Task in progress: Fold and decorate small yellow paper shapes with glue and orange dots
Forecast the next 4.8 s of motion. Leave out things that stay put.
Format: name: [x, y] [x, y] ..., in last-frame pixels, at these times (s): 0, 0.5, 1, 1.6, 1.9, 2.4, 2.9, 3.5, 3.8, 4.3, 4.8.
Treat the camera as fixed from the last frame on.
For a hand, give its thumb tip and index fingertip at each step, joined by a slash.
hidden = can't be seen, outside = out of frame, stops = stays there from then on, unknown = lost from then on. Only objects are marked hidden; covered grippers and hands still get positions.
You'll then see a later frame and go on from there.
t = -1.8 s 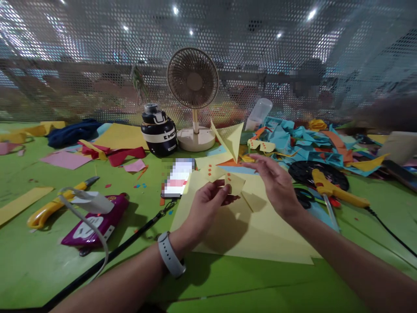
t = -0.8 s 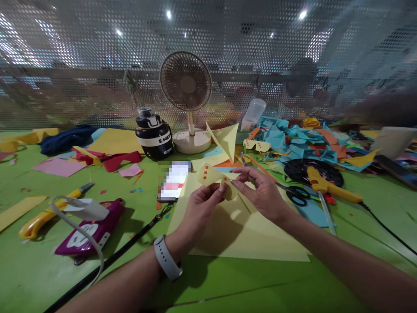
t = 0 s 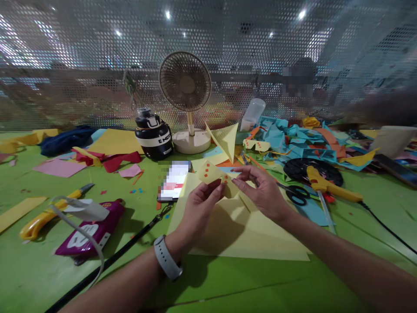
yellow paper shape with orange dots: [217, 177] [218, 177] [218, 178] [217, 178] [218, 178] [217, 178] [214, 180] [226, 168] [230, 167] [230, 169] [221, 176]
metal tweezers: [246, 173] [245, 173] [245, 174] [245, 174] [245, 174] [245, 174] [242, 174] [255, 166] [259, 164] [259, 166] [250, 171]
left hand: [225, 187]/[224, 182] [226, 186]/[226, 186] [225, 187]/[225, 189] [224, 187]/[225, 190] [224, 188]/[225, 188] [224, 188]/[224, 191] [228, 187]/[230, 186] [228, 187]/[224, 180] [230, 191]/[231, 194] [236, 193]/[232, 220] [232, 190]/[230, 195]
right hand: [235, 180]/[232, 171] [235, 181]/[232, 171] [234, 182]/[231, 172] [234, 181]/[232, 172] [233, 183]/[231, 172] [234, 183]/[231, 173] [232, 185]/[230, 175] [239, 175]/[238, 166] [242, 171]/[243, 164] [242, 171]/[242, 165] [236, 182]/[233, 171]

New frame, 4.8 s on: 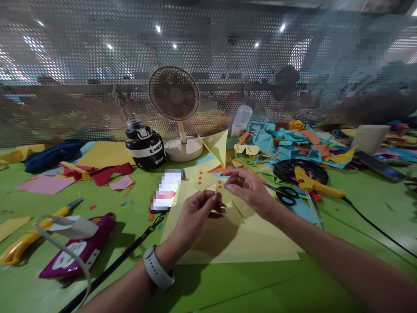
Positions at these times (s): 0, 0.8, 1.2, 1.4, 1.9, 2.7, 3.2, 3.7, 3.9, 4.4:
metal tweezers: [237, 176] [236, 177] [239, 170] [243, 167] [266, 141] [244, 199] [240, 197] stops
yellow hot glue gun: [311, 184] [311, 184] [311, 184] [311, 184] [311, 184] [311, 184] [309, 184] [301, 161] [264, 171] [251, 193]
left hand: [222, 195]/[221, 200] [223, 197]/[221, 202] [220, 195]/[218, 198] [217, 192]/[214, 195] [218, 192]/[213, 190] [218, 193]/[213, 192] [218, 193]/[214, 192] stops
right hand: [225, 187]/[223, 177] [222, 190]/[219, 177] [229, 180]/[226, 169] [232, 171]/[229, 166] [253, 151]/[244, 142] [253, 202]/[242, 179] [321, 193]/[309, 177] [292, 170]/[290, 170] [259, 186]/[259, 183] [242, 208]/[235, 197]

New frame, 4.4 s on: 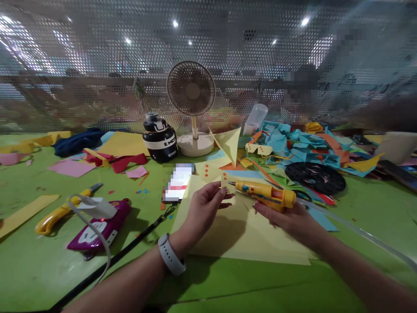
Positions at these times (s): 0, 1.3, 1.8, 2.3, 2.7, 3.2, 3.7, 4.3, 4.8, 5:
yellow paper shape with orange dots: [218, 177] [219, 177] [220, 178] [220, 178] [216, 175] [207, 168] [201, 164] [195, 161] stops
metal tweezers: [251, 196] [251, 196] [251, 196] [251, 196] [251, 196] [251, 196] [251, 196] [248, 184] [239, 193] [239, 193]
yellow hot glue gun: [264, 193] [263, 194] [263, 194] [263, 195] [262, 207] [323, 187] [318, 193] stops
left hand: [230, 190]/[228, 188] [231, 191]/[232, 188] [231, 191]/[232, 189] [230, 191]/[233, 188] [227, 188]/[227, 187] [221, 180]/[218, 179] [215, 175]/[213, 175] [209, 170]/[206, 171] stops
right hand: [254, 207]/[246, 196] [252, 206]/[243, 193] [251, 207]/[243, 192] [251, 208]/[244, 196] [260, 213]/[260, 213] [320, 196]/[320, 189] [293, 187]/[294, 189] [259, 185]/[251, 182] [235, 193]/[236, 193] [235, 195]/[234, 196]

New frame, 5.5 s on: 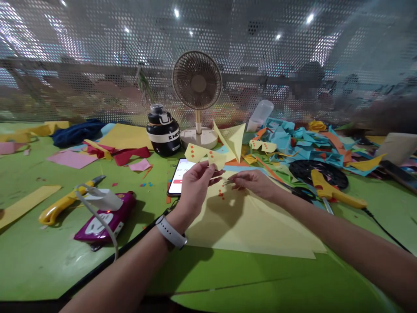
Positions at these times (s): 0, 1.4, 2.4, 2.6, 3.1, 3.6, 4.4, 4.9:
yellow paper shape with orange dots: [205, 156] [216, 160] [206, 151] [206, 151] [207, 152] stops
metal tweezers: [237, 180] [244, 168] [235, 183] stops
right hand: [231, 181]/[227, 181] [258, 160]/[249, 164] [231, 181]/[229, 182] [232, 181]/[229, 182] [233, 180]/[230, 180] [233, 181]/[230, 182] stops

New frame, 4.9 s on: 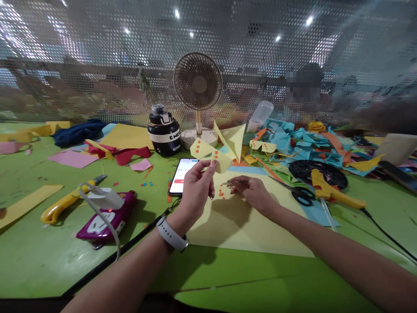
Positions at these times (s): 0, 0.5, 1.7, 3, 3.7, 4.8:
metal tweezers: [235, 183] [234, 183] [235, 184] [232, 185] [239, 190] [239, 190]
right hand: [231, 181]/[227, 183] [230, 182]/[228, 183] [231, 182]/[227, 185] [231, 182]/[229, 185] [235, 190]/[232, 192] [237, 190]/[233, 192]

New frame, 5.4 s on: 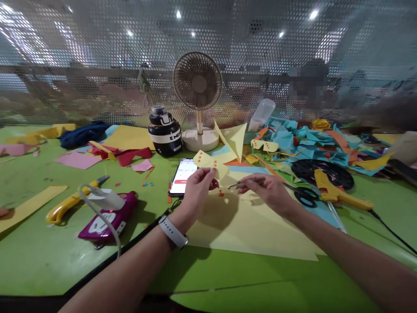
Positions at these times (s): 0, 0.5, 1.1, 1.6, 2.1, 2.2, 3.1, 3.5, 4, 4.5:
yellow paper shape with orange dots: [209, 163] [226, 170] [223, 174] [226, 174] [226, 173] [226, 173] [228, 174] [230, 175] stops
metal tweezers: [244, 183] [251, 176] [251, 176] [250, 176] [251, 176] [251, 176] [256, 172] [256, 174] [255, 176] [253, 174]
small orange paper dot: [229, 188] [235, 179] [235, 179] [234, 180] [234, 180] [234, 180] [234, 181] [236, 182] stops
left hand: [219, 169]/[216, 175] [234, 181]/[233, 184] [235, 182]/[238, 187] [238, 184]/[237, 190] [237, 184]/[237, 189] [237, 184]/[237, 189] [239, 184]/[239, 191] [242, 187]/[243, 194] stops
right hand: [244, 181]/[240, 184] [253, 173]/[247, 176] [253, 173]/[248, 174] [252, 175]/[247, 176] [255, 173]/[248, 175] [255, 174]/[248, 175] [260, 169]/[252, 169] [247, 180]/[241, 172] [245, 184]/[242, 175] [245, 183]/[242, 177]

